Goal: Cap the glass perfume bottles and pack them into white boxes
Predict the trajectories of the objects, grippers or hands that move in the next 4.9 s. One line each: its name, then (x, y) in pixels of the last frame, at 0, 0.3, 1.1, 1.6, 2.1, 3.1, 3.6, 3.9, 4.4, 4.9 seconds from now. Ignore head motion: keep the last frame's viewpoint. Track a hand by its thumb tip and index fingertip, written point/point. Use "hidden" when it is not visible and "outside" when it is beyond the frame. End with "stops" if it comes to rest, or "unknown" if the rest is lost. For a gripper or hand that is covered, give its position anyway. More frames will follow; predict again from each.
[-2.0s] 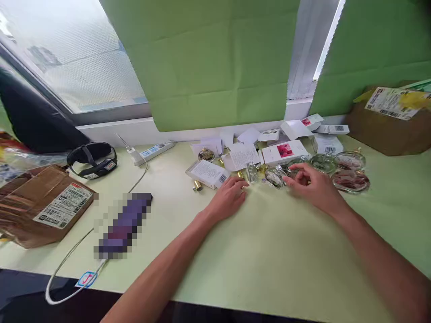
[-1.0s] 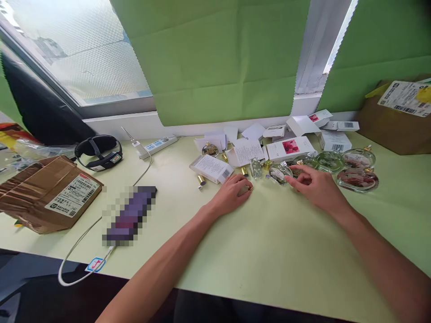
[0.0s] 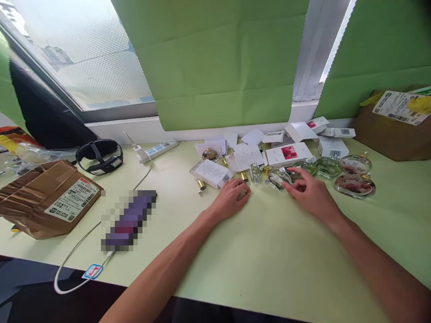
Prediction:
white perfume box with yellowish flower picture: (211, 173) (213, 171) (215, 169) (216, 166) (227, 175) (255, 200) (261, 201) stops
left hand: (249, 195)/(252, 194) (226, 176)/(224, 166) (227, 182)/(216, 160) (218, 165)/(208, 152) unknown
right hand: (283, 182)/(286, 172) (290, 177)/(291, 172) (289, 178)/(291, 174) (284, 185)/(285, 187) (264, 207)/(256, 196) (272, 213)/(269, 178) (275, 208)/(270, 177) (279, 189)/(268, 177) (276, 193)/(267, 179) (275, 194)/(266, 179)

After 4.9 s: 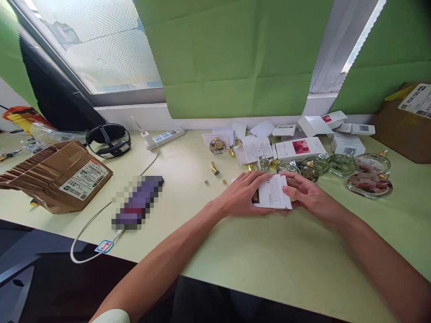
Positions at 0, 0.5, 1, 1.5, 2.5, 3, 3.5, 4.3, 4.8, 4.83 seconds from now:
left hand: (275, 214)/(276, 175) (274, 214)/(278, 177) (276, 218)/(283, 178) (276, 218)/(282, 177) (276, 213)/(277, 175) (274, 213)/(277, 175) (277, 217)/(280, 175) (280, 223)/(287, 177) (279, 219)/(283, 175) (279, 220)/(283, 175)
right hand: (284, 187)/(275, 172) (285, 188)/(276, 175) (286, 191)/(274, 174) (285, 191)/(273, 174) (286, 198)/(274, 171) (285, 198)/(274, 171) (283, 199)/(272, 171) (287, 189)/(271, 174) (289, 204)/(269, 179) (289, 205)/(269, 179)

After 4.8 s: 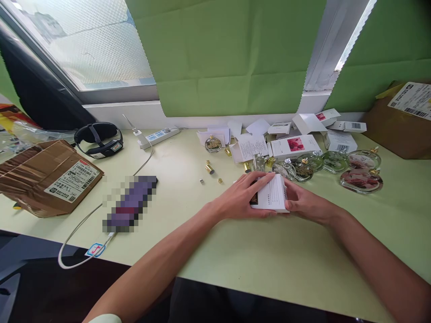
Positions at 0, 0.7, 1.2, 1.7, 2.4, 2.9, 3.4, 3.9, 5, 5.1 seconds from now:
white perfume box with yellowish flower picture: (269, 194) (272, 197) (268, 184) (206, 143) (185, 162) (188, 165) stops
round glass perfume bottle with gold neck: (302, 169) (302, 169) (302, 169) (302, 169) (302, 169) (308, 171) (315, 163) (298, 170) (271, 185) (271, 185)
left hand: (274, 218)/(278, 173) (275, 220)/(283, 176) (267, 207)/(272, 165) (214, 151)/(195, 133) (198, 158)/(183, 150) (216, 157)/(214, 149) (250, 184)/(252, 182) (251, 184)/(252, 181) (250, 181)/(252, 179) (250, 181)/(252, 179)
right hand: (284, 202)/(265, 177) (284, 191)/(266, 178) (298, 199)/(281, 178) unknown

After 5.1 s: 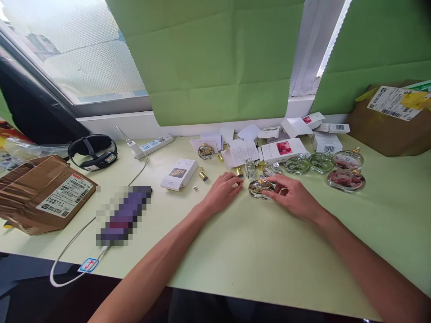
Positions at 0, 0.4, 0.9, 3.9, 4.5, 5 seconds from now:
white perfume box with yellowish flower picture: (180, 174) (180, 174) (178, 174) (264, 226) (243, 203) (220, 198)
plain white box: (297, 127) (297, 127) (297, 127) (323, 164) (304, 131) (304, 131)
left hand: (242, 186)/(245, 184) (242, 188)/(244, 185) (200, 169)/(191, 156) (261, 250)/(266, 221) (247, 225)/(238, 206) (231, 200)/(217, 190)
right hand: (264, 192)/(262, 183) (264, 194)/(262, 183) (311, 158)/(308, 165) (342, 157)/(319, 156) (320, 105)/(339, 85) (267, 197)/(262, 181)

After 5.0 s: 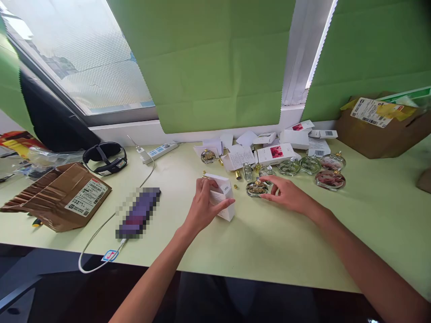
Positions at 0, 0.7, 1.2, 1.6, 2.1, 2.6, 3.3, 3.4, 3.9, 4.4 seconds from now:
white perfume box with yellowish flower picture: (221, 196) (226, 217) (228, 220) stops
small gold cap: (236, 187) (236, 187) (235, 185) (238, 174) hidden hidden hidden hidden hidden hidden
left hand: (230, 199)/(218, 190) (226, 199)/(220, 206) (236, 189)/(237, 188) (251, 182)/(253, 182) (259, 180)/(261, 182) (261, 179)/(262, 181) (261, 181)/(257, 183) (261, 182)/(256, 183) (251, 178)/(251, 178) (240, 195)/(237, 195)

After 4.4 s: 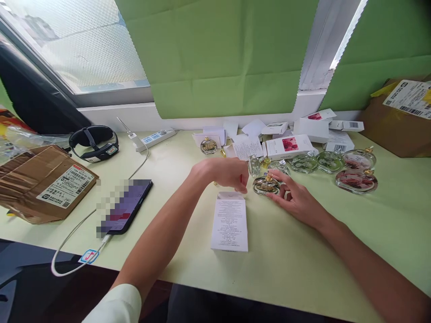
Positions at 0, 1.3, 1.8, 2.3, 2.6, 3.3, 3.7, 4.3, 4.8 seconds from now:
white perfume box with yellowish flower picture: (229, 223) (258, 225) (272, 176) (283, 136) (289, 115) (253, 128) stops
round glass perfume bottle with gold neck: (266, 186) hidden (265, 184) (265, 184) (265, 184) (265, 184) (268, 187) (257, 184) (255, 185)
white cardboard box insert: hidden hidden (258, 195) (203, 142) (198, 153) (196, 161) stops
gold cylindrical cap: (204, 170) (204, 170) (204, 170) (204, 170) (204, 170) (189, 188) (197, 180) (207, 169) (218, 158)
left hand: (245, 193)/(241, 193) (264, 188)/(275, 191) (250, 183)/(251, 190) (190, 135)/(188, 135) (189, 143)/(187, 141) (196, 185)/(195, 171) (215, 186)/(219, 178) (256, 192)/(254, 171) (256, 192)/(254, 172)
right hand: (271, 194)/(268, 171) (273, 289)/(235, 233) unknown

